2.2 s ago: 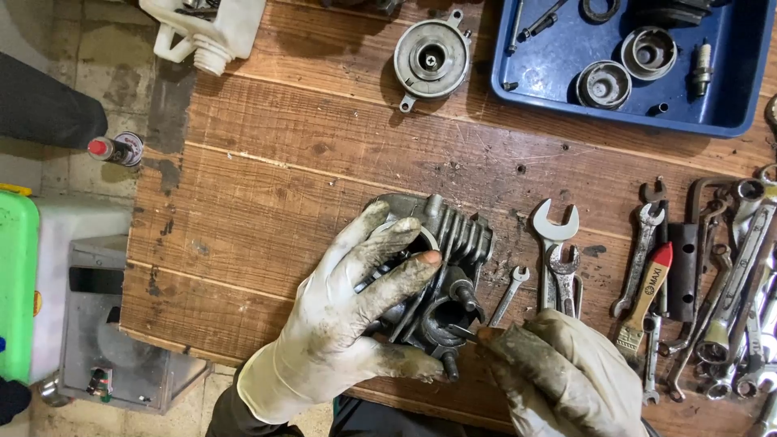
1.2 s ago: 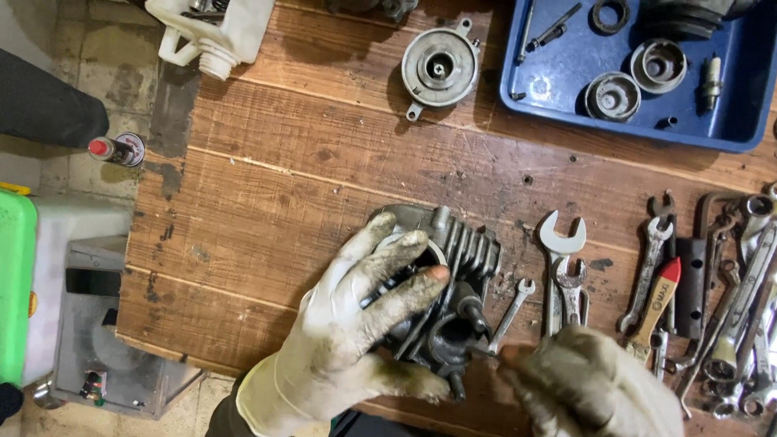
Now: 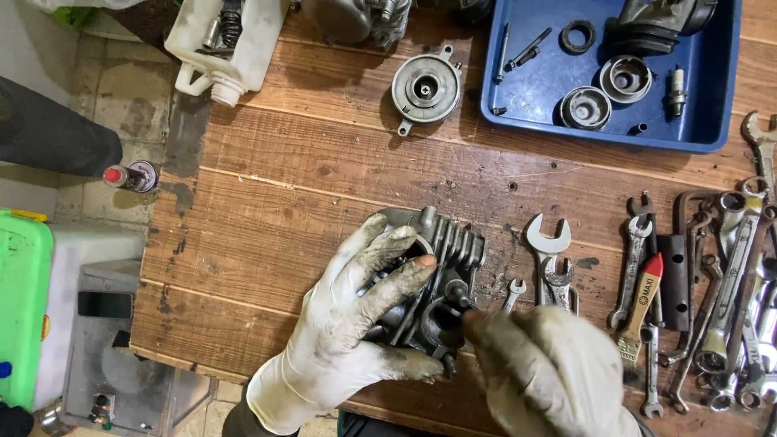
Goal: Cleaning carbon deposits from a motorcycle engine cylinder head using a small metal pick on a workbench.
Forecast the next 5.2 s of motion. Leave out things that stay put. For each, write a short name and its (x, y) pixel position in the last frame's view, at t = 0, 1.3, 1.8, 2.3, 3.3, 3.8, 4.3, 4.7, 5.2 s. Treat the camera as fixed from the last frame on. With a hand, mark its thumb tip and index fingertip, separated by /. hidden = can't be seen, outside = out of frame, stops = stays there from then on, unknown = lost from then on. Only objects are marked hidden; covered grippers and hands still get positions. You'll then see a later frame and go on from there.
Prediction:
small flat metal pick: (455, 311) (458, 308) (468, 331) (472, 319) (478, 324) (482, 323) (476, 325) (483, 321) (474, 323)
right hand: (464, 336)/(474, 314) (473, 336)/(484, 317) (508, 357)/(474, 331) (486, 350)/(487, 325) (515, 331)/(533, 324) (513, 340)/(515, 325) (517, 347)/(511, 358) (511, 340)/(515, 320) (534, 330)/(505, 313)

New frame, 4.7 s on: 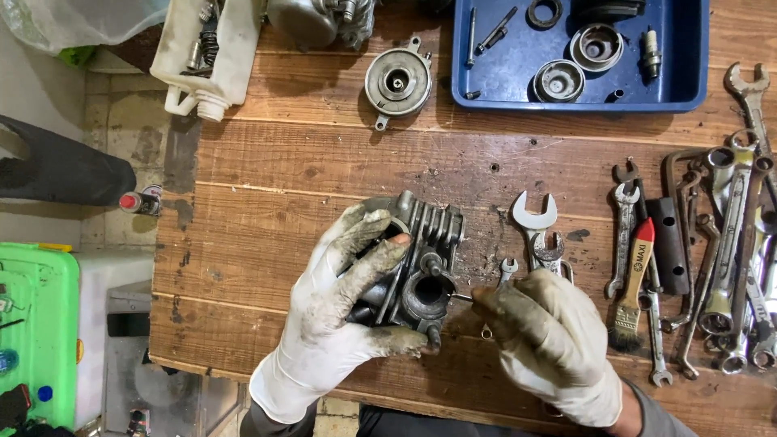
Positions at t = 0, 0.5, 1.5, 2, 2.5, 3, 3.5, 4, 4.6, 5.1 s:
small flat metal pick: (463, 297) (456, 301) (444, 311) (432, 310) (445, 312) (440, 317) (419, 308) (422, 316) (419, 313) (419, 305)
right hand: (492, 314)/(491, 294) (516, 303)/(482, 287) (499, 340)/(474, 305) (495, 318)/(457, 301) (512, 319)/(466, 303) (498, 325)/(482, 312) (472, 326)/(436, 314) (482, 325)/(436, 303) (448, 329)/(434, 302) (451, 325)/(433, 296)

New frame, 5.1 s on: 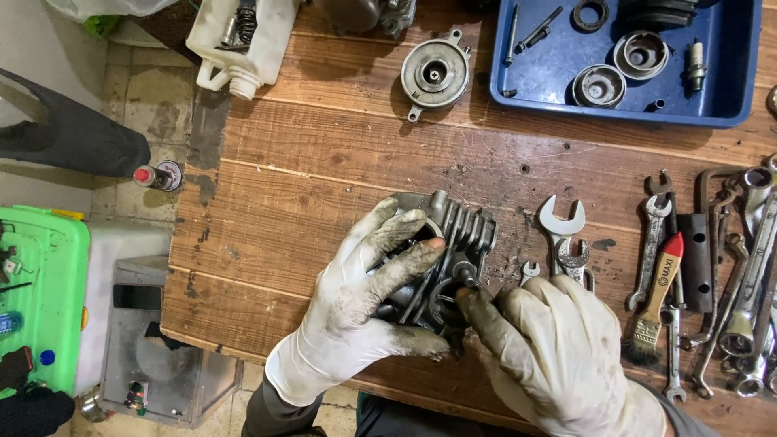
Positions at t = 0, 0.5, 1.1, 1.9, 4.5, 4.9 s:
small flat metal pick: (448, 299) (447, 292) (453, 292) (473, 286) (479, 288) (483, 303)
right hand: (478, 321)/(465, 290) (479, 314)/(465, 285) (487, 313)/(485, 283) (485, 313)/(490, 295) (486, 321)/(495, 306) (474, 321)/(481, 305)

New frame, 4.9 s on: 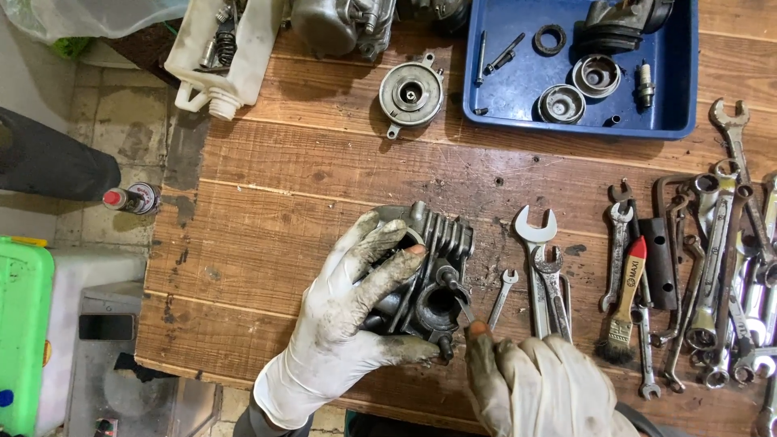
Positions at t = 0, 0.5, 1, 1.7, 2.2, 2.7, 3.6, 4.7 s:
small flat metal pick: (466, 312) (459, 297) (439, 314) (438, 311) (446, 303) (463, 316) (466, 308) (437, 316)
right hand: (458, 330)/(464, 314) (471, 339)/(465, 306) (469, 337)/(459, 314) (456, 329)/(458, 313) (465, 323)/(465, 307) (464, 346)/(464, 323) (482, 351)/(474, 323) (461, 333)/(461, 313)

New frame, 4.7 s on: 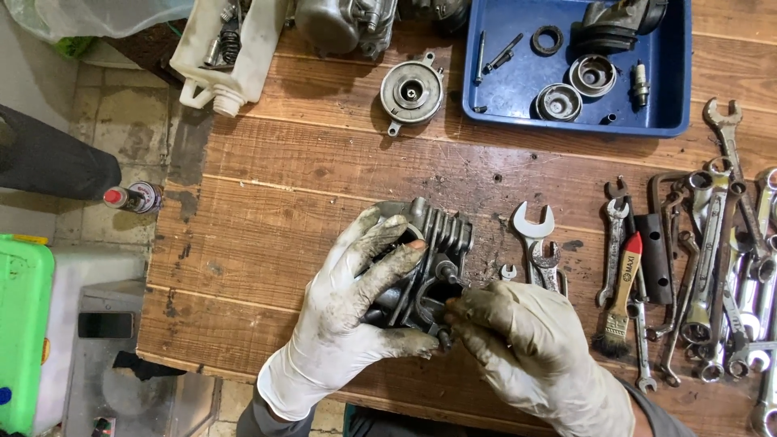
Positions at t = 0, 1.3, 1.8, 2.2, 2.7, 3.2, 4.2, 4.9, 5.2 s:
small flat metal pick: (435, 303) (515, 309) (478, 311) (461, 296) (459, 291) (440, 302) (439, 310) (463, 290) (466, 320)
right hand: (458, 320)/(459, 300) (532, 312)/(541, 298) (506, 343)/(512, 337) (488, 331)/(476, 311) (481, 322)/(468, 305) (472, 328)/(461, 305) (472, 335)/(459, 311) (467, 335)/(472, 303) (479, 339)/(485, 328)

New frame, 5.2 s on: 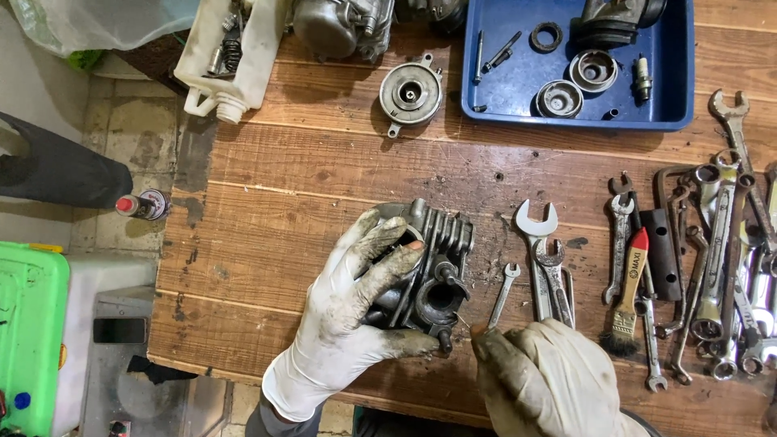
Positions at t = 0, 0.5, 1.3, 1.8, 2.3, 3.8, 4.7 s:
small flat metal pick: (464, 320) (469, 312) (467, 307) (466, 302) (464, 295) (436, 313) (540, 328)
right hand: (479, 339)/(482, 328) (508, 339)/(497, 314) (493, 329)/(490, 313) (471, 346)/(474, 322) (478, 340)/(480, 313) (475, 323)/(456, 305) (554, 334)/(565, 321)

